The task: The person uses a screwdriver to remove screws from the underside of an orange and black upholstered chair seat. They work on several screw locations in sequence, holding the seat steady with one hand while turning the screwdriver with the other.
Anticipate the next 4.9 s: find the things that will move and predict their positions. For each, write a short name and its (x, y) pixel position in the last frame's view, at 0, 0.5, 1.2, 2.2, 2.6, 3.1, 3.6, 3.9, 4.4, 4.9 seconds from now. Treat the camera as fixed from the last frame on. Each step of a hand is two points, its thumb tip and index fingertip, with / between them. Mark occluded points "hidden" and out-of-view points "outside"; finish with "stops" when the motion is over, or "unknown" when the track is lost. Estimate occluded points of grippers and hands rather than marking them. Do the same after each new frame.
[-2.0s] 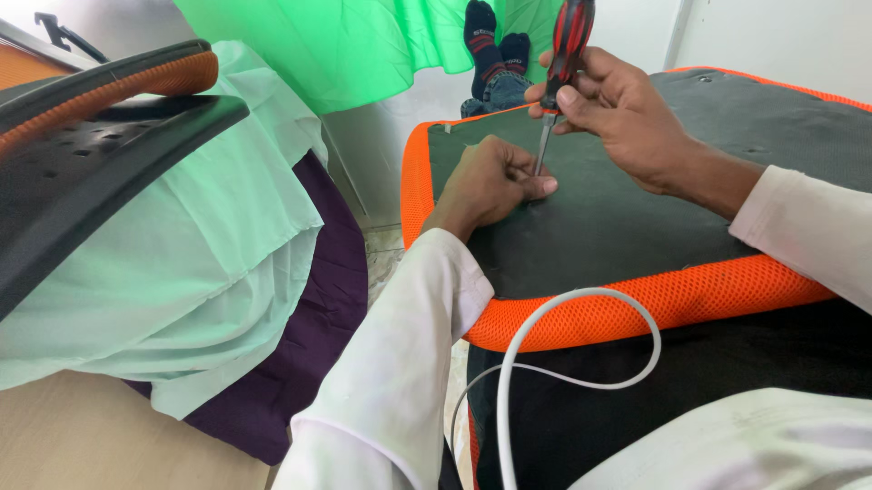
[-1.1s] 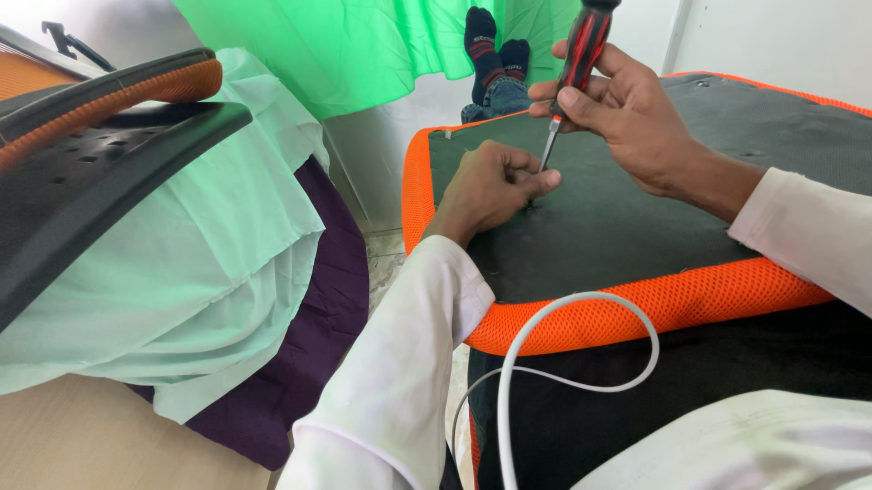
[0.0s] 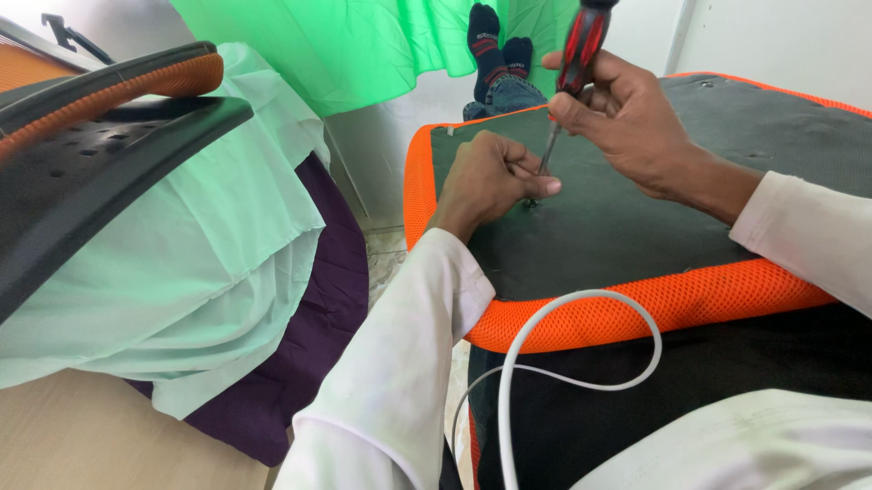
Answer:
left hand: (555, 190)/(541, 179) (551, 186)/(541, 174) (548, 190)/(532, 182) (552, 191)/(534, 187) (551, 196)/(528, 194) (550, 201)/(534, 192) (551, 194)/(528, 190) (558, 189)/(533, 186) (556, 191)/(538, 184) (552, 196)/(527, 192)

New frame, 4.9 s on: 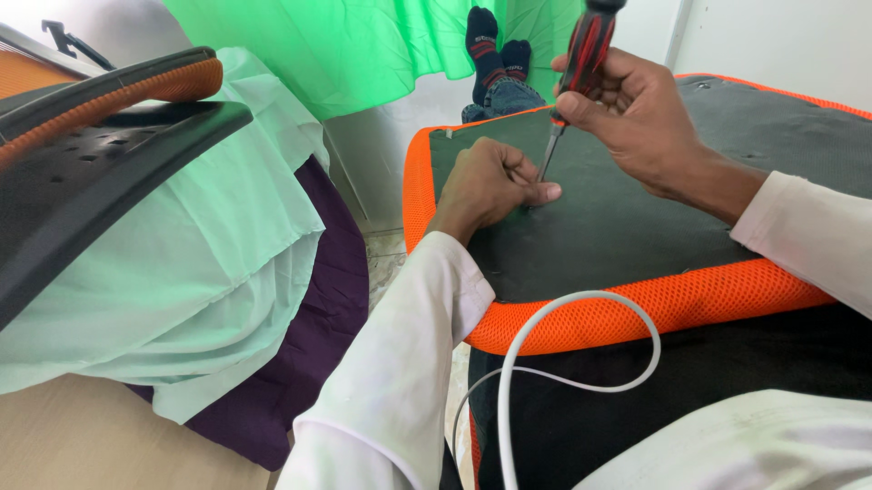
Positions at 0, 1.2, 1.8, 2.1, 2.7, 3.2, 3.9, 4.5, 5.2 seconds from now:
left hand: (551, 197)/(526, 192) (556, 193)/(546, 190) (557, 182)/(546, 184) (550, 196)/(530, 189) (559, 182)/(556, 179) (553, 187)/(543, 184) (553, 196)/(531, 193) (560, 180)/(555, 175) (552, 195)/(533, 189)
right hand: (561, 105)/(554, 66) (562, 106)/(565, 49) (564, 92)/(557, 56) (554, 114)/(560, 61) (575, 90)/(559, 69) (565, 97)/(556, 69) (561, 104)/(561, 55) (568, 91)/(559, 57) (558, 114)/(556, 75)

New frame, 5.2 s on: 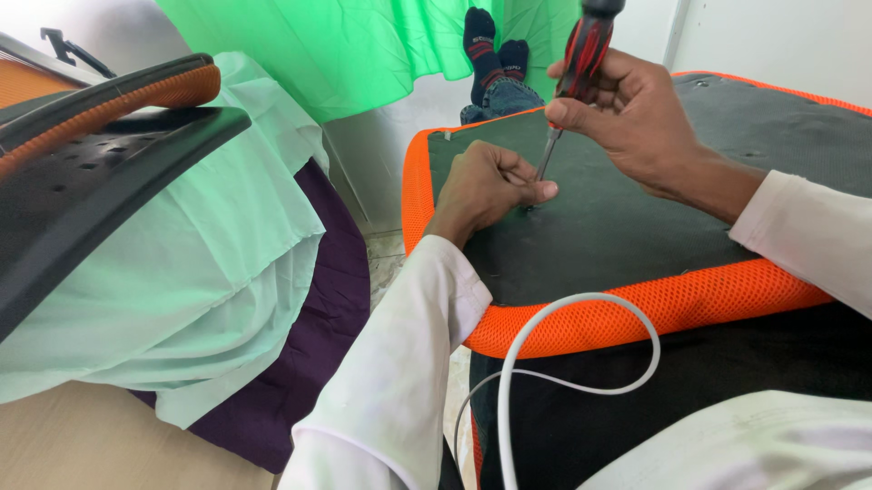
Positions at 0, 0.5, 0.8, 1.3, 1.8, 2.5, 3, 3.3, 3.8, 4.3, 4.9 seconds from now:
left hand: (550, 195)/(531, 189) (547, 199)/(529, 192) (549, 190)/(535, 181) (554, 187)/(541, 181) (557, 192)/(535, 187) (549, 195)/(539, 185) (547, 196)/(533, 186) (554, 187)/(545, 174) (551, 185)/(538, 176) (545, 191)/(528, 183) (548, 189)/(532, 184)
right hand: (554, 114)/(552, 75) (560, 102)/(554, 61) (554, 106)/(549, 64) (559, 99)/(550, 66) (561, 95)/(558, 46) (552, 114)/(551, 72) (557, 119)/(552, 76) (568, 99)/(563, 59) (555, 112)/(551, 60) (548, 119)/(545, 75) (563, 96)/(562, 63)

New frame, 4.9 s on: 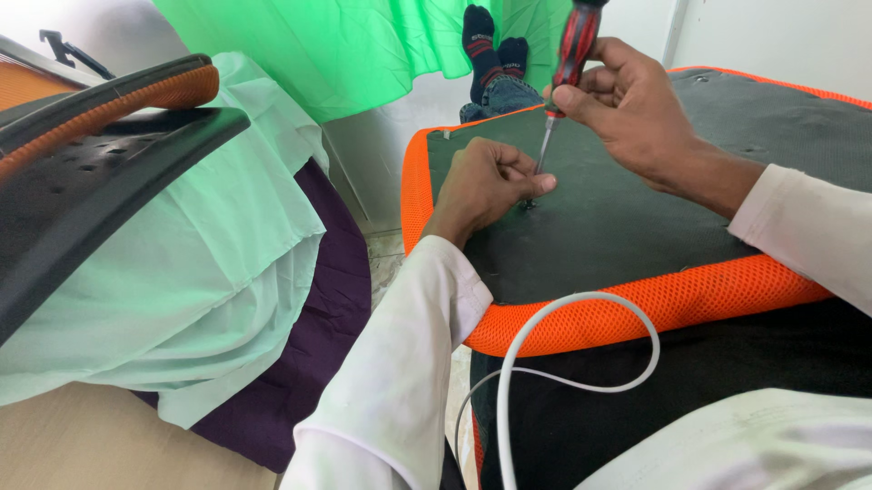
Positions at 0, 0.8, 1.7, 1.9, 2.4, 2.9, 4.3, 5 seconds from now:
right hand: (560, 96)/(559, 63) (558, 108)/(558, 57) (561, 97)/(558, 45) (564, 95)/(549, 70) (549, 114)/(542, 64) (549, 113)/(546, 71) (560, 99)/(555, 47) (556, 102)/(557, 56)

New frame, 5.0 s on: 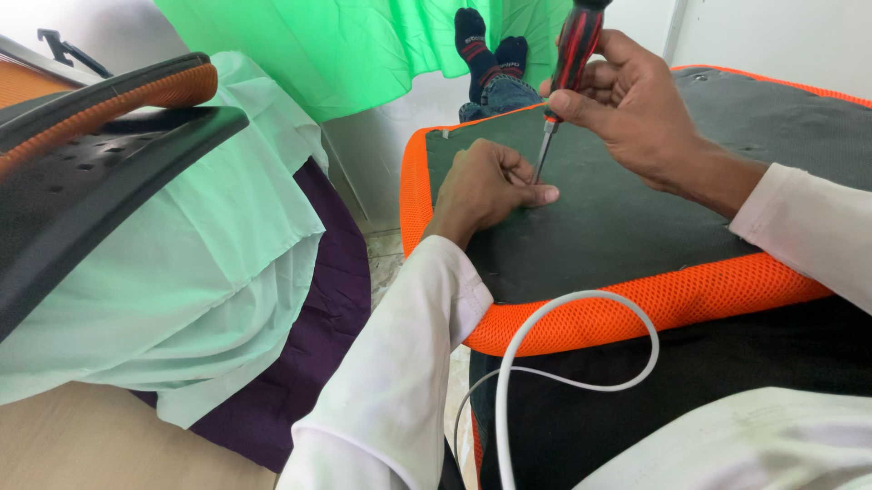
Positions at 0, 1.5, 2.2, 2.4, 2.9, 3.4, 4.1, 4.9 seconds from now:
red and black screwdriver: (563, 90) (559, 91) (563, 91) (569, 89) (580, 98) (566, 92) stops
left hand: (547, 202)/(525, 196) (558, 191)/(538, 191) (552, 189)/(533, 187) (553, 183)/(538, 177) (553, 192)/(534, 185) (556, 197)/(528, 200) (550, 208)/(544, 195) (548, 198)/(541, 190)
right hand: (557, 102)/(558, 56) (568, 89)/(556, 68) (557, 100)/(553, 57) (560, 87)/(558, 50) (552, 111)/(560, 56) (563, 93)/(554, 57) (572, 88)/(560, 56) (567, 85)/(554, 56)

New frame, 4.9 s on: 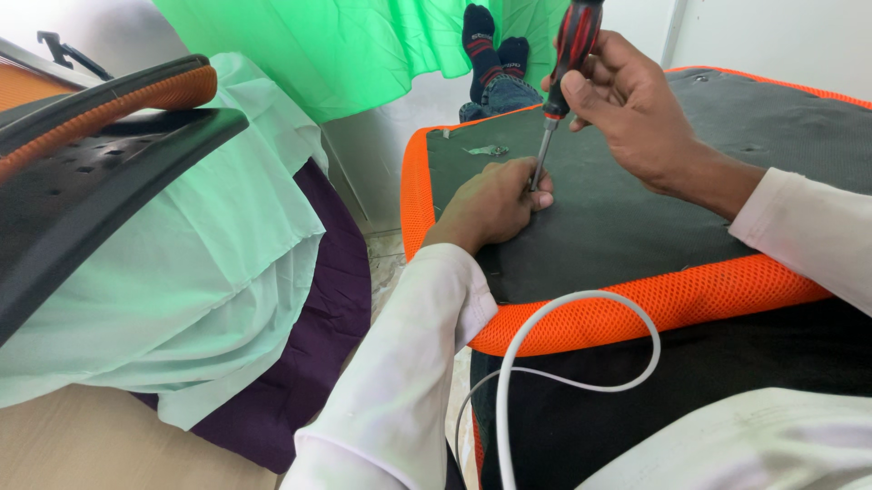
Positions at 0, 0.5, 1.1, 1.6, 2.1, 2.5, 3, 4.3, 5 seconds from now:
red and black screwdriver: (561, 88) (571, 88) (557, 89) (583, 103) (597, 98) (593, 96) (586, 95) (542, 95) (545, 98)
left hand: (547, 197)/(540, 189) (540, 195)/(538, 185) (535, 192)/(545, 186) (546, 211)/(529, 188) (525, 215)/(543, 184) (522, 202)/(511, 205) (527, 200)/(538, 191) (543, 189)/(515, 184) (551, 184)/(546, 174)
right hand: (566, 84)/(553, 55) (558, 91)/(554, 51) (559, 92)/(549, 39) (543, 127)/(556, 47) (564, 98)/(577, 47) (565, 93)/(577, 48) (550, 97)/(568, 45) (533, 115)/(519, 72) (524, 135)/(517, 72)

